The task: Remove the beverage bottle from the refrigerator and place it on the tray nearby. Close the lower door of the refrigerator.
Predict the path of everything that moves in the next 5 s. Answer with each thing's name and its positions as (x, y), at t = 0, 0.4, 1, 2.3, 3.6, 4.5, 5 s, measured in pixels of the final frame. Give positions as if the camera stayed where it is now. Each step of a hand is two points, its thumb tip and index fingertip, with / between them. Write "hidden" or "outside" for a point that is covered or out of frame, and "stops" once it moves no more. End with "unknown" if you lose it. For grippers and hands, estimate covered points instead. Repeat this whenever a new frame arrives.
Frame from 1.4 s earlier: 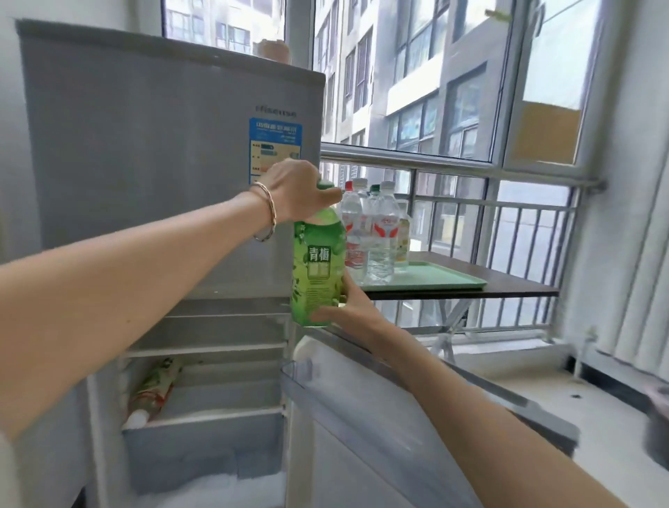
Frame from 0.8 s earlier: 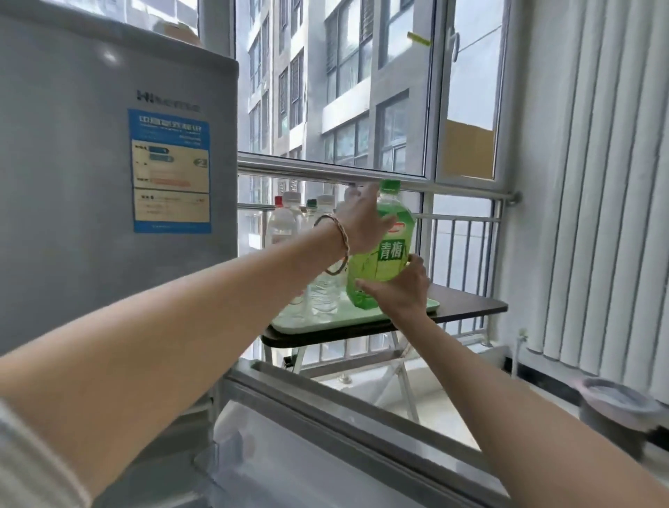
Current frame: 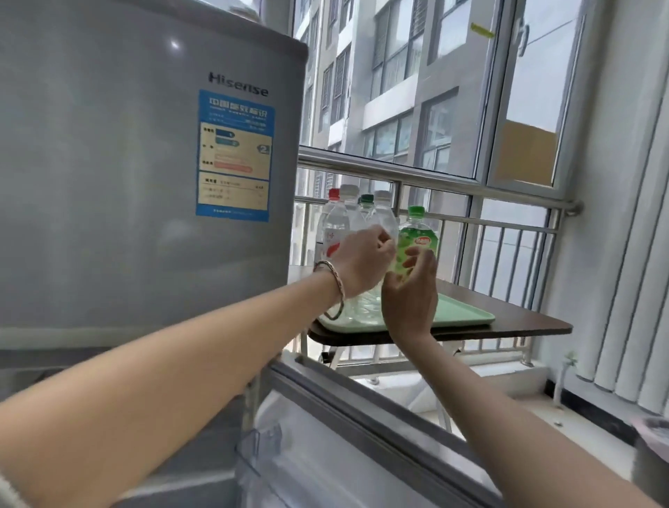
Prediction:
white-capped bottle with red and cream label: (8, 499) (8, 499) (8, 499) outside (426, 250) (412, 265) (412, 265)
gray lower refrigerator door: (366, 461) (366, 461) (366, 461) (366, 461) (366, 461) (366, 461) outside
left hand: (392, 241)/(392, 251) (177, 344)/(184, 356) outside (114, 399)/(60, 416) (438, 254)/(427, 243) (395, 350)/(410, 352) (370, 436)/(377, 416)
right hand: (398, 274)/(408, 255) (164, 384)/(177, 361) outside/(88, 491) outside/(80, 465) (415, 272)/(424, 271) (431, 425)/(427, 397) outside/(417, 480)

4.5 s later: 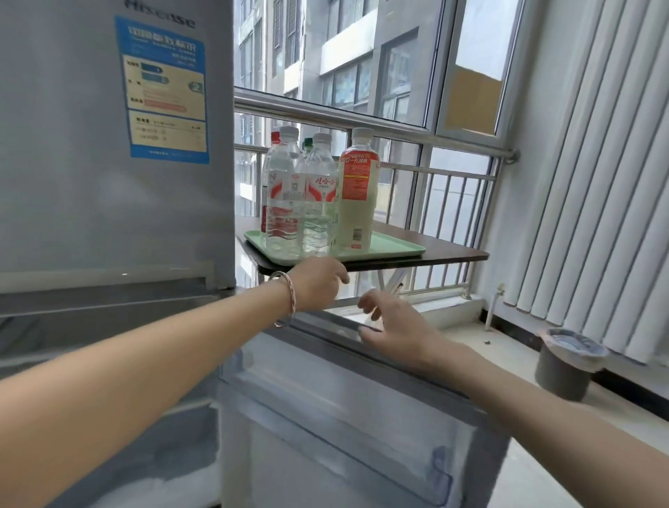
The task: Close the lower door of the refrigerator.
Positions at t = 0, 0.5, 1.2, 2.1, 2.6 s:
gray lower refrigerator door: (350, 435) (331, 445) (175, 491) (129, 459) (145, 435)
left hand: (333, 275)/(347, 278) (310, 340)/(319, 328) (98, 377)/(136, 350) outside outside
right hand: (361, 330)/(360, 311) (345, 405)/(346, 366) (69, 471)/(83, 399) (32, 385)/(52, 324) (36, 381)/(52, 309)

